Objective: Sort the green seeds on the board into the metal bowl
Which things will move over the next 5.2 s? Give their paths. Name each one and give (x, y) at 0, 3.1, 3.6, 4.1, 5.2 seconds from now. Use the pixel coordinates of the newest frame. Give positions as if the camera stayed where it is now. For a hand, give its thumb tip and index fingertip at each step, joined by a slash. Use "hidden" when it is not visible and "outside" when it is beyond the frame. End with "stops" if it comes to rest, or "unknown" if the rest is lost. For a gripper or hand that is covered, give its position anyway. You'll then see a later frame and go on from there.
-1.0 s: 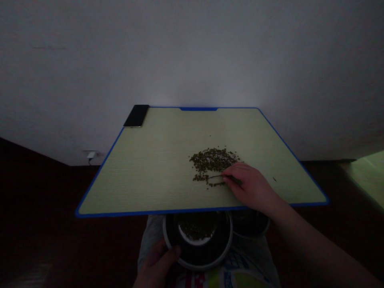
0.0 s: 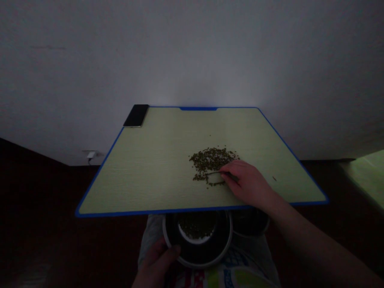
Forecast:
clear plastic protractor: (215, 173) (213, 184) (212, 178) (211, 181) (244, 174)
right hand: (223, 172)/(217, 174) (219, 181)/(214, 185) (219, 178)/(213, 180) (217, 179)/(211, 182) (248, 176)/(243, 170)

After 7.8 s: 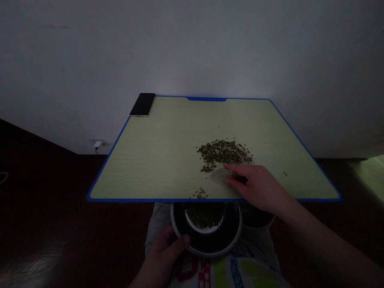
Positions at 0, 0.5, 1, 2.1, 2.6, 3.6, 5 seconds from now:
clear plastic protractor: (222, 176) (199, 181) (196, 194) (223, 175) (220, 172) (230, 169) (229, 167)
small batch of green seeds: (200, 194) (200, 195) (195, 208) hidden hidden hidden hidden
left hand: (191, 233)/(194, 228) (184, 233)/(188, 227) (183, 236)/(188, 224) (186, 230)/(181, 208) (185, 228)/(183, 205) stops
right hand: (228, 177)/(220, 166) (203, 181)/(195, 172) (199, 194)/(188, 187) (231, 180)/(225, 183) (225, 177)/(220, 180) (236, 173)/(232, 175) (234, 170)/(231, 172)

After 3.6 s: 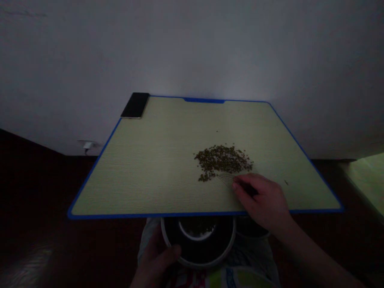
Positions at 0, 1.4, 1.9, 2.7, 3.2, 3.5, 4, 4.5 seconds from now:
clear plastic protractor: (229, 178) (228, 175) (226, 177) (222, 175) (219, 181) (219, 179) (220, 176) (221, 175)
right hand: (236, 183)/(231, 184) (234, 179)/(230, 180) (232, 181)/(230, 184) (228, 181)/(225, 184) (226, 183)/(223, 188) (226, 183)/(222, 187) (225, 182)/(222, 185) (226, 178)/(223, 182)

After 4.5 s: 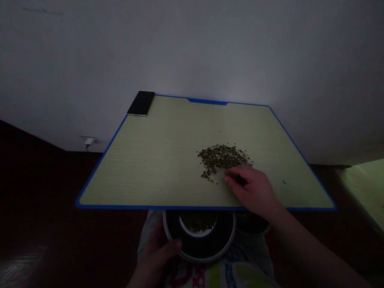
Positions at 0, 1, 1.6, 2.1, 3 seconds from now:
right hand: (227, 176)/(224, 179) (225, 178)/(222, 180) (228, 177)/(225, 180) (225, 178)/(222, 180) (221, 177)/(216, 178)

